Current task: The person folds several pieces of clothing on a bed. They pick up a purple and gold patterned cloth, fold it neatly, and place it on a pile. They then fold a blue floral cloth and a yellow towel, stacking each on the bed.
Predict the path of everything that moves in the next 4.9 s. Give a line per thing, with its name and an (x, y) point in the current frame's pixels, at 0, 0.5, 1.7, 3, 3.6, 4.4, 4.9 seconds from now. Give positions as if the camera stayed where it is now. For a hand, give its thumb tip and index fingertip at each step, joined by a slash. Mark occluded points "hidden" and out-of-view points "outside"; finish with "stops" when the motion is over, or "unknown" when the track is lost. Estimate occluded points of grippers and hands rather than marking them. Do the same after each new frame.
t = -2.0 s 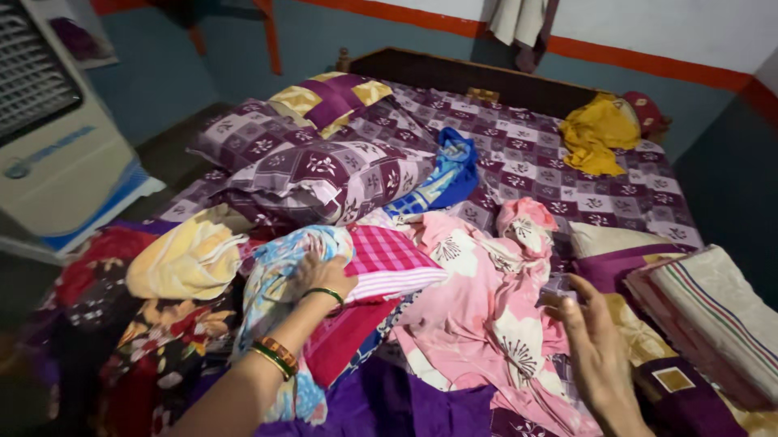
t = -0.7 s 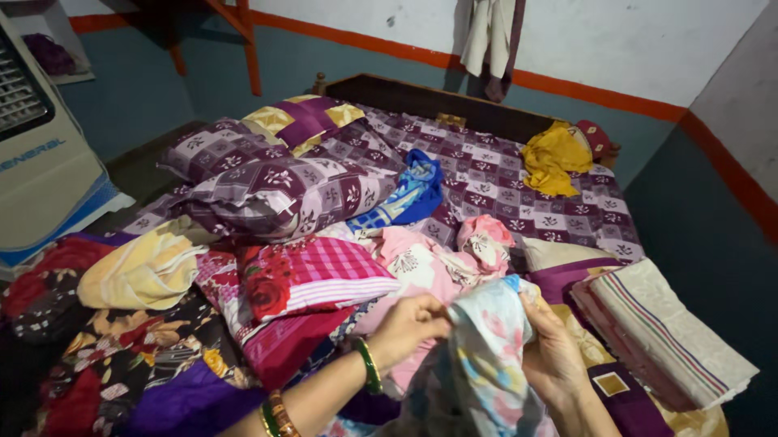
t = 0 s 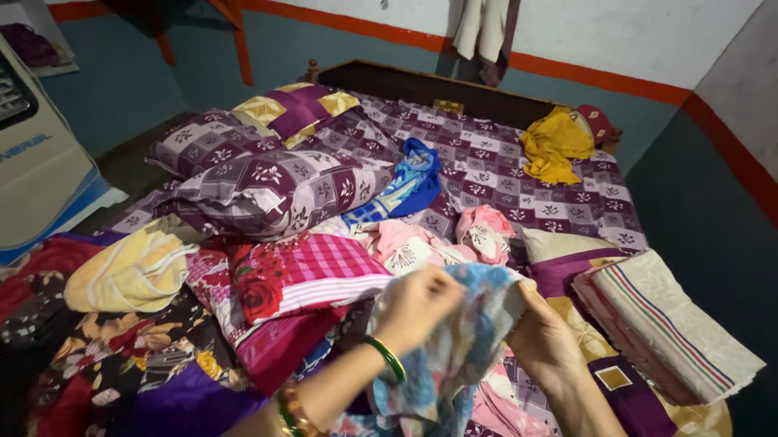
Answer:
blue and white floral cloth: (447, 346) (440, 354) (441, 386) (428, 387) (456, 350) (480, 336) (488, 349)
left hand: (455, 295)/(444, 290) (437, 283)/(437, 287) (470, 335)/(459, 323) (464, 302)/(456, 295) (397, 263)/(401, 255) (357, 239)/(366, 230) (355, 217)/(362, 214)
right hand: (527, 283)/(511, 279) (497, 289)/(477, 281) (487, 302)/(477, 307) (473, 326)/(474, 319) (549, 300)/(545, 299) (607, 304)/(600, 310) (684, 314)/(668, 320)

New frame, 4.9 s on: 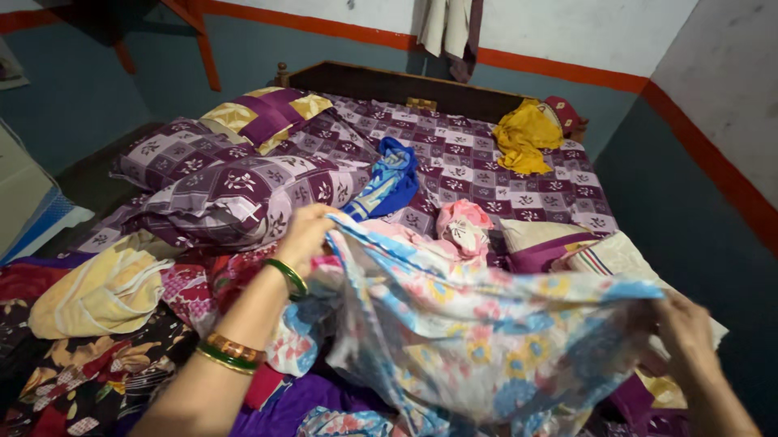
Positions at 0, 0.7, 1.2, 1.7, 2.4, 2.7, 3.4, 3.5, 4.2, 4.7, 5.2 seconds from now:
blue and white floral cloth: (474, 340) (433, 331) (433, 327) (437, 355) (437, 329) (429, 316) (445, 302) (442, 300) (480, 251) (459, 290) (527, 318)
left hand: (336, 218)/(343, 215) (293, 207)/(295, 203) (284, 197)/(285, 197) (418, 249)/(411, 237) (436, 252)/(433, 245) (398, 211)/(401, 204) (342, 197)/(342, 194) (338, 194)/(340, 194) (313, 118)/(316, 122) (317, 181)/(310, 177) (499, 305)/(507, 297)
right hand: (658, 294)/(643, 300) (578, 308)/(578, 296) (585, 303)/(592, 270) (503, 285)/(496, 260) (502, 287)/(496, 287) (530, 308)/(538, 286) (596, 301)/(579, 291) (611, 289)/(600, 284) (744, 237)/(755, 220) (678, 256)/(654, 255) (582, 250)/(564, 253)

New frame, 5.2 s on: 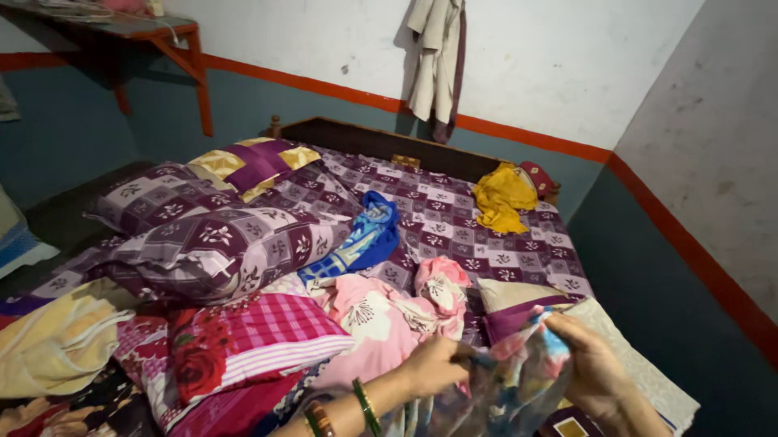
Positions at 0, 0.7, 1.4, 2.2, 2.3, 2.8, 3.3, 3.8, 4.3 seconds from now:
blue and white floral cloth: (498, 388) (436, 389) (415, 425) outside outside outside (446, 413) (452, 409) (453, 412)
left hand: (470, 374)/(479, 364) (464, 300)/(458, 310) (450, 309)/(446, 323) (427, 376)/(421, 379) (438, 384)/(429, 378) (462, 360)/(474, 368) (468, 339)/(478, 352) (483, 376)/(482, 372) (478, 372)/(483, 370)
right hand: (549, 318)/(533, 320) (480, 358)/(481, 346) (473, 387)/(473, 376) outside (469, 421)/(464, 419) (520, 349)/(511, 329) (476, 368)/(478, 358) (492, 368)/(494, 375) (487, 360)/(489, 369)

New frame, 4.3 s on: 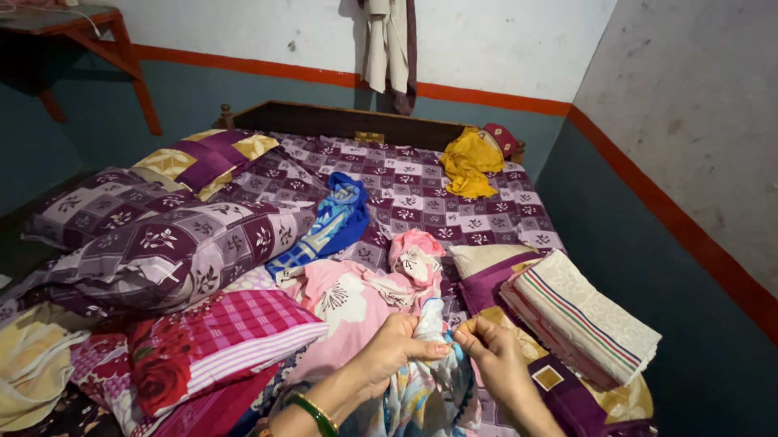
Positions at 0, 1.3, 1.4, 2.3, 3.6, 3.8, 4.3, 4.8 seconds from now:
blue and white floral cloth: (423, 391) (441, 401) (442, 401) (431, 391) (448, 289) (416, 319) (405, 341) (381, 354)
left hand: (443, 349)/(449, 346) (442, 351)/(445, 351) (443, 351)/(447, 351) (381, 256)/(380, 261) (238, 198)/(237, 189) (286, 225)/(296, 232) (318, 251)/(333, 254) (321, 275)/(319, 261)
right hand: (455, 334)/(458, 342) (471, 339)/(459, 340) (472, 339)/(459, 340) (567, 296)/(568, 296) (742, 182)/(734, 182) (647, 171)/(641, 167) (456, 209)/(454, 192) (423, 267)/(422, 258)

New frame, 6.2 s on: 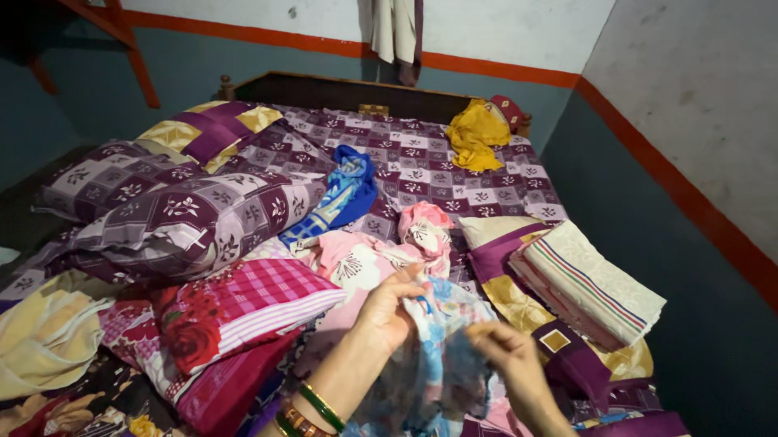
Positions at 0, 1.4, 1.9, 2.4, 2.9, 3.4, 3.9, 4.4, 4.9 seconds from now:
blue and white floral cloth: (435, 358) (471, 365) (533, 393) (553, 414) (524, 397) (572, 422) outside outside outside
left hand: (421, 291)/(421, 269) outside/(563, 436) outside outside/(642, 433) outside/(603, 421) (630, 344)/(623, 341) (604, 395)/(604, 386) outside (618, 396)/(622, 387)
right hand: (472, 340)/(469, 331) (593, 436)/(574, 401) outside outside outside outside outside outside outside

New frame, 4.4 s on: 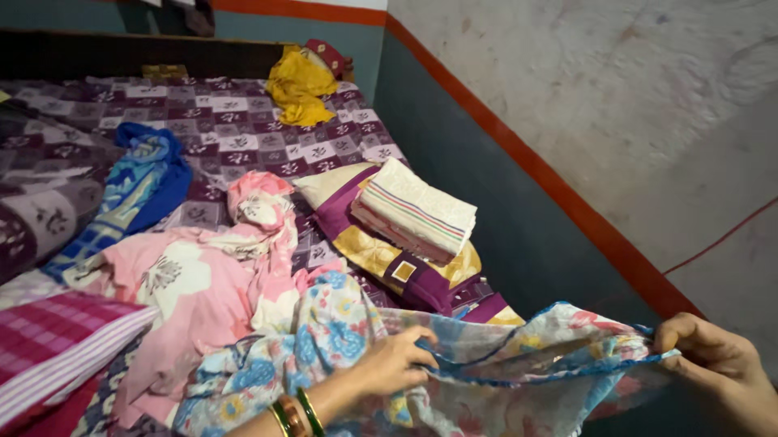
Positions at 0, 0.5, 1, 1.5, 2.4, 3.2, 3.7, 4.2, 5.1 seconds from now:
blue and white floral cloth: (413, 376) (435, 370) (413, 326) (397, 369) (446, 298) (398, 329) (423, 291) (411, 272) (307, 280)
left hand: (425, 382)/(432, 371) (426, 321)/(429, 312) (425, 254)/(421, 264) (465, 266)/(455, 276) (312, 234)/(314, 238) (398, 273)/(398, 251) (270, 206)/(255, 189) (259, 133)/(232, 143) (4, 182)/(10, 180)
right hand: (657, 355)/(659, 345) (669, 359)/(670, 352) (615, 240)/(598, 238) (452, 288)/(450, 284) (646, 161)/(646, 166) (438, 236)/(440, 243) (511, 200)/(511, 205) (522, 141)/(515, 145) (308, 99)/(322, 98)

